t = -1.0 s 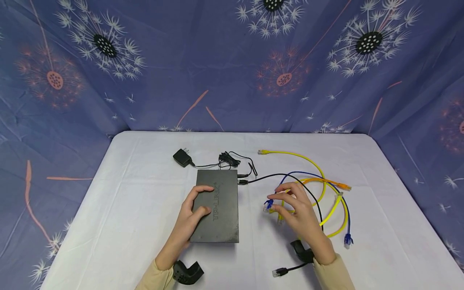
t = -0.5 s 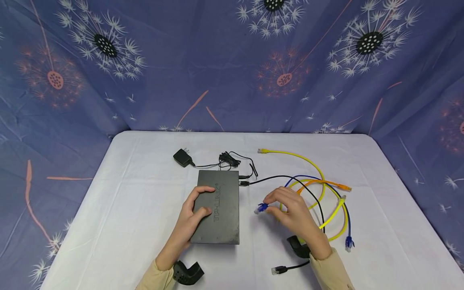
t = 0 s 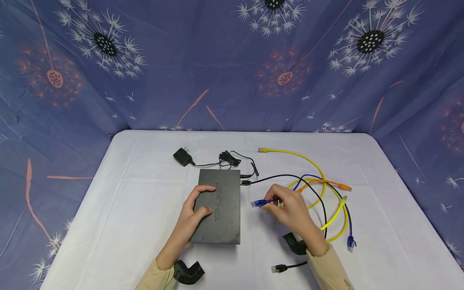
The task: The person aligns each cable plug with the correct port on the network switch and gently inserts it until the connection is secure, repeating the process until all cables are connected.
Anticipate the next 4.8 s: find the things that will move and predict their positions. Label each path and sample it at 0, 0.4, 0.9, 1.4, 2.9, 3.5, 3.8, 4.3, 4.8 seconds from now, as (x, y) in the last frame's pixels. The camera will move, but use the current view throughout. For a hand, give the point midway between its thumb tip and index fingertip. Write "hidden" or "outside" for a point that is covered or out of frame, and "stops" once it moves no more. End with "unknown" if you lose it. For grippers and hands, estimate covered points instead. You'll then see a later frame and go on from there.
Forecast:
right hand: (269, 206) (270, 198) (267, 192) (264, 191) (262, 192) (262, 192) (262, 192) (260, 192) (258, 188)

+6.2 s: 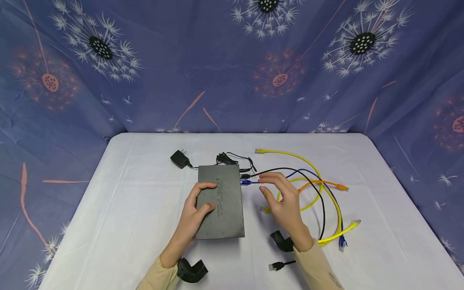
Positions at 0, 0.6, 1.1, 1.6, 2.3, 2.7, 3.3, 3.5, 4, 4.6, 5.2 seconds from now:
short orange ethernet cable: (317, 182) (317, 182) (317, 182) (317, 182) (317, 182) (316, 181) (315, 183) (314, 182) (309, 183) (296, 195) (281, 193)
right hand: (264, 186) (284, 191) (295, 195) (300, 194) (299, 195) (298, 193) (297, 194) (296, 196) (293, 198) (289, 199) (278, 194)

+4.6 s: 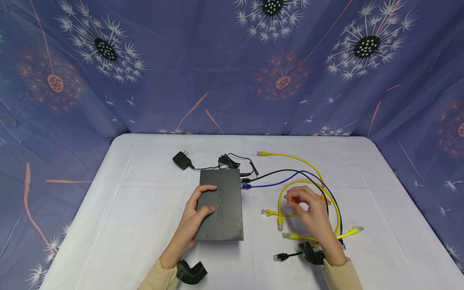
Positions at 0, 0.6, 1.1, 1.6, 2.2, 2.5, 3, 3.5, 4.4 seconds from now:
short orange ethernet cable: (299, 198) (284, 196) (303, 200) (300, 199) (299, 201) (298, 197) (296, 199) (294, 197) (292, 196)
right hand: (291, 202) (281, 197) (270, 197) (262, 197) (259, 198) (256, 197) (257, 196) (254, 197) (251, 196)

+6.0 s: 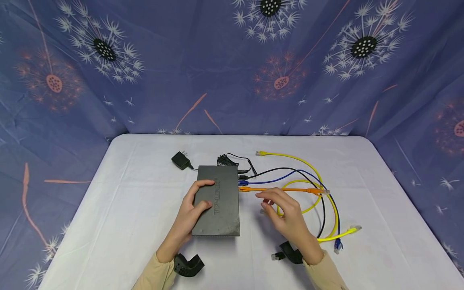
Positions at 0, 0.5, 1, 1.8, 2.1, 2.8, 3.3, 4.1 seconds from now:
right hand: (264, 201) (274, 205) (282, 209) (283, 217) (283, 219) stops

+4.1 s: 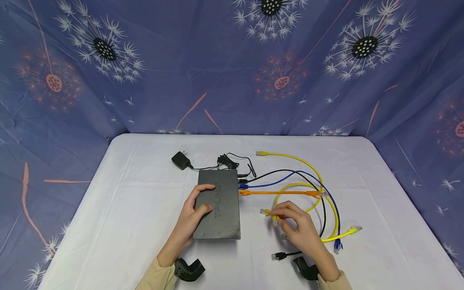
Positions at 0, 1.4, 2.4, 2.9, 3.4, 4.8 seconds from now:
yellow ethernet cable: (322, 195) (318, 199) (314, 198) (314, 198) (312, 197) (310, 198)
right hand: (280, 218) (268, 213) (263, 202) (261, 202) (258, 202) (253, 201)

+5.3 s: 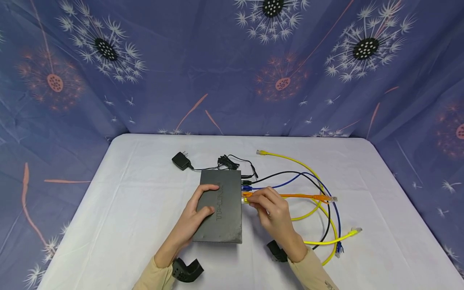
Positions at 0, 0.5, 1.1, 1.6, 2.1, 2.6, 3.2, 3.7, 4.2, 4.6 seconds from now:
right hand: (253, 202) (251, 199) (249, 202) (250, 202) (256, 200) (263, 203) (269, 207) (277, 213) (282, 215) (279, 218)

